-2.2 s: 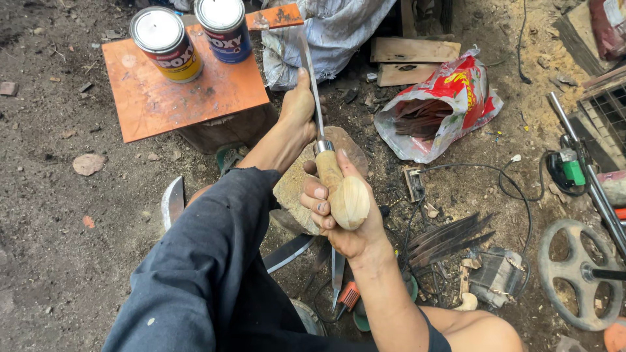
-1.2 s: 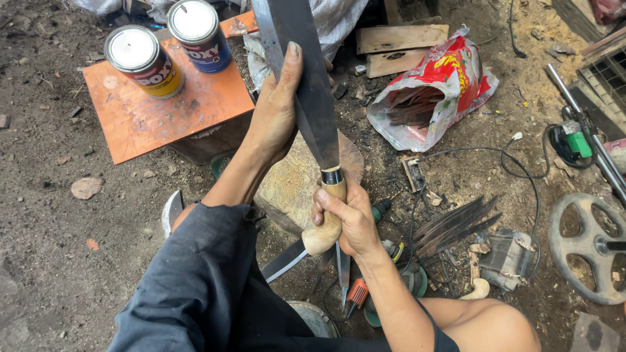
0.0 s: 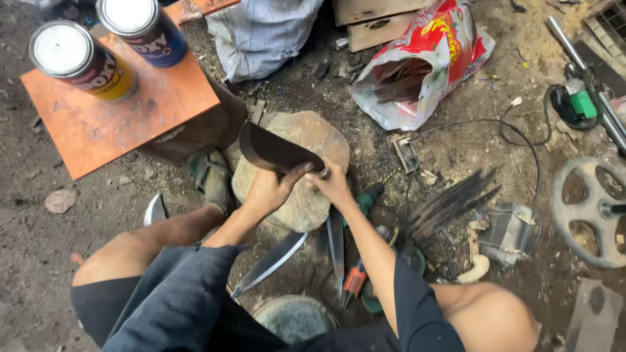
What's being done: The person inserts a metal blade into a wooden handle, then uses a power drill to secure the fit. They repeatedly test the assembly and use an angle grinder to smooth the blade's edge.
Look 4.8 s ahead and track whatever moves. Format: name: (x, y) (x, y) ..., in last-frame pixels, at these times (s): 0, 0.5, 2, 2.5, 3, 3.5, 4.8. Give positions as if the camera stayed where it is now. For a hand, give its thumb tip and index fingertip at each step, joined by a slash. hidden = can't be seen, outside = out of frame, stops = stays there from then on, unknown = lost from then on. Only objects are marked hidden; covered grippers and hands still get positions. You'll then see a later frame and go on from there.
large dark machete blade: (277, 152) (271, 156) (228, 63) (254, 105) (272, 125) (249, 120) (248, 145)
curved wooden handle with metal ferrule: (323, 175) (323, 156) (279, 230) (289, 211) (288, 222) (338, 299) (279, 268)
orange and black angle grinder: (360, 271) (360, 271) (360, 271) (360, 271) (360, 271) (360, 271) (415, 249)
left hand: (304, 164)/(304, 158) (304, 159)/(302, 150) (231, 35)/(261, 63) (223, 47)/(245, 76) (241, 83)/(257, 107) (229, 90)/(250, 95) (407, 303)/(388, 254)
right hand: (305, 166)/(310, 145) (307, 157)/(309, 140) (278, 194)/(264, 195) (267, 214)/(274, 206) (274, 222)/(281, 221) (316, 238)/(316, 246) (410, 236)/(419, 233)

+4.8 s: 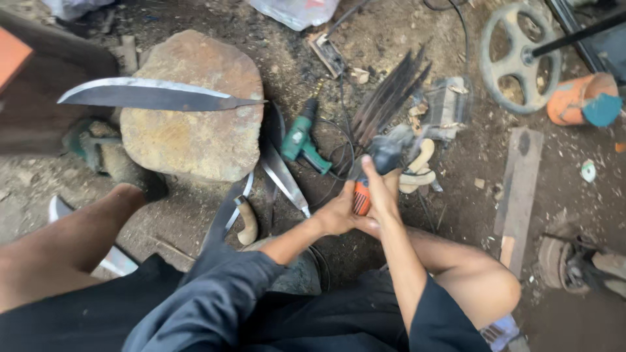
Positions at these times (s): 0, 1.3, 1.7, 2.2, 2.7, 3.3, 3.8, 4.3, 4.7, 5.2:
large dark machete blade: (156, 96) (173, 100) (169, 122) (169, 131) (171, 132) (175, 137) (172, 137) (185, 138) stops
orange and black angle grinder: (378, 168) (299, 142) (296, 141) (293, 141) (290, 142) (308, 140) (286, 153) (308, 143) (291, 146) (311, 138)
left hand: (376, 223)/(352, 180) (165, 117)/(142, 70) (147, 149)/(118, 120) (152, 161)/(123, 137) (152, 165)/(122, 142) (149, 168)/(123, 141) (151, 167)/(123, 144) (150, 160)/(144, 150) (148, 159)/(141, 154) (145, 159)/(138, 154)
right hand: (369, 157)/(379, 151) (282, 148)/(302, 124) (280, 147)/(305, 127) (280, 149)/(310, 122) (275, 149)/(302, 125) (294, 146)/(317, 127) (273, 160)/(302, 133) (293, 148)/(315, 129) (277, 154)/(306, 127) (299, 150)/(321, 129)

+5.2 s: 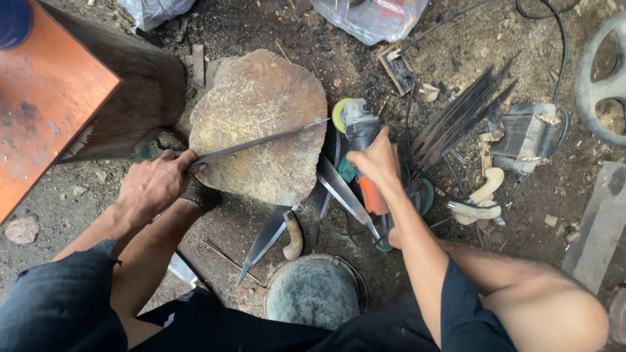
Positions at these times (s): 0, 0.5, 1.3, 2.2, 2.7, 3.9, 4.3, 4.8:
orange and black angle grinder: (364, 147) (346, 157) (352, 148) (360, 146) (347, 152) (354, 151) (364, 146) (340, 155)
left hand: (202, 169)/(193, 161) (198, 163)/(192, 159) (205, 167)/(193, 163) (211, 171)/(196, 163) (211, 165)/(195, 157) (214, 175)/(196, 144) (210, 171)/(199, 157) (211, 170)/(202, 160)
right hand: (352, 161)/(376, 136) (332, 165)/(365, 134) (339, 158)/(369, 129) (344, 154)/(378, 130) (333, 162)/(362, 137) (341, 159)/(368, 133) (348, 154)/(373, 131) (329, 164)/(363, 131)

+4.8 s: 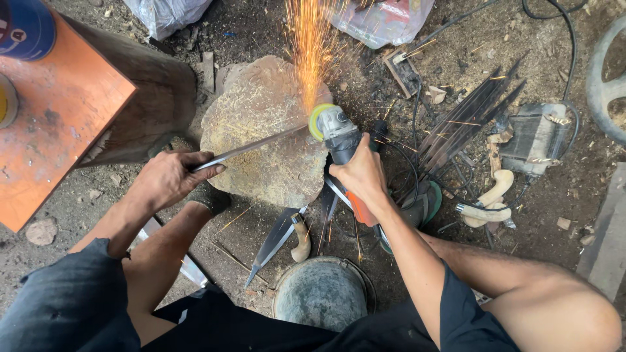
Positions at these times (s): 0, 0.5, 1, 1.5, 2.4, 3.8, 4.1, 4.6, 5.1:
large dark machete blade: (245, 149) (249, 146) (247, 140) (244, 144) (242, 144) (239, 137) (244, 131) (237, 126) (237, 126)
orange and black angle grinder: (346, 158) (372, 148) (371, 148) (369, 150) (369, 153) (354, 157) (362, 151) (404, 135) (373, 121)
left hand: (219, 171)/(211, 161) (213, 172)/(207, 165) (213, 171)/(205, 158) (213, 172)/(199, 147) (203, 162)/(195, 152) (187, 154)/(197, 124) (218, 160)/(208, 115) (376, 209)/(383, 180) (371, 177)/(357, 162)
right hand: (335, 168)/(369, 135) (356, 155)/(378, 133) (356, 156)/(373, 135) (355, 159)/(370, 138) (354, 160)/(364, 142) (342, 167)/(369, 140) (352, 153)/(358, 142) (408, 148)/(388, 135) (358, 123)/(366, 119)

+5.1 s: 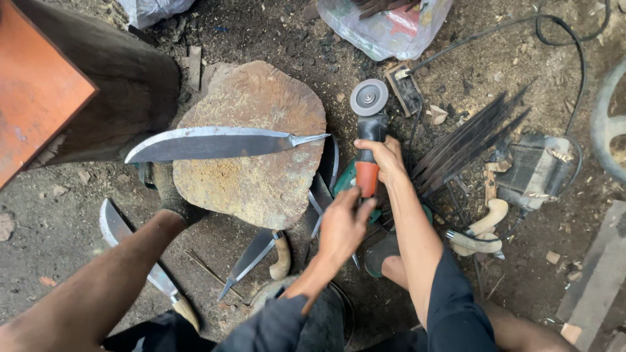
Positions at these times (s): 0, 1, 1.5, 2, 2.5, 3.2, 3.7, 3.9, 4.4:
large dark machete blade: (221, 145) (149, 141) (420, 103) (536, 105) outside outside outside (557, 120) (331, 25)
curved wooden handle with metal ferrule: (282, 256) (282, 256) (285, 251) (317, 238) (339, 273) (301, 210) (295, 209) (289, 200) (297, 159)
orange and black angle grinder: (369, 139) (339, 138) stops
left hand: (364, 199)/(351, 182) (130, 133)/(116, 126) (304, 219)/(295, 215) (321, 228)/(321, 214) (337, 240)/(343, 195) (324, 203)/(314, 171) (313, 200)/(312, 174) (315, 196)/(311, 170) (310, 160)/(301, 132)
right hand: (353, 139)/(363, 135) (338, 136)/(366, 96) (373, 165)/(369, 140) (448, 128)/(452, 88) (505, 107)/(508, 71) (529, 228)/(607, 157) (387, 208)/(400, 179) (342, 181)/(346, 157) (307, 113)/(306, 85)

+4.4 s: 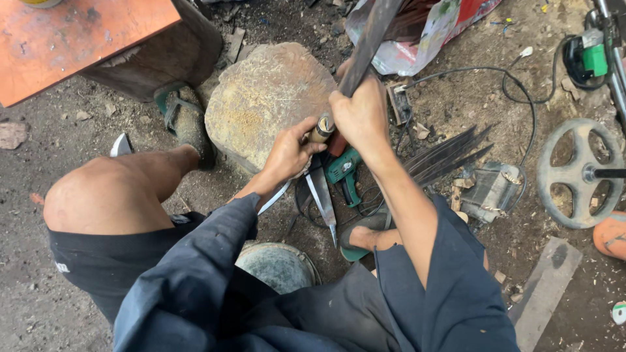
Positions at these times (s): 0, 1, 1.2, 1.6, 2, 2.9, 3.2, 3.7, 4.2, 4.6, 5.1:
large dark machete blade: (372, 39) (368, 43) (371, 22) (380, 22) (381, 26) (293, 3) (292, 1) outside outside outside outside
curved wooden handle with metal ferrule: (317, 135) (309, 135) (313, 133) (331, 133) (342, 152) (330, 118) (320, 120) (318, 120) (308, 114) (313, 146) (331, 130)
left hand: (322, 147)/(321, 124) (328, 145)/(319, 118) (324, 141)/(316, 116) (342, 144)/(329, 114) (355, 140)/(352, 120) (291, 20)/(300, 31) (291, 19)/(299, 30) outside outside/(277, 2) outside outside
right hand: (338, 97)/(341, 79) (322, 101)/(330, 85) (327, 95)/(334, 81) (358, 61)/(366, 81) (368, 58)/(367, 73) (355, 139)/(309, 127) (342, 148)/(303, 130) (313, 162)/(345, 105) (316, 154)/(342, 100) (318, 99)/(288, 111) (304, 117)/(317, 101)

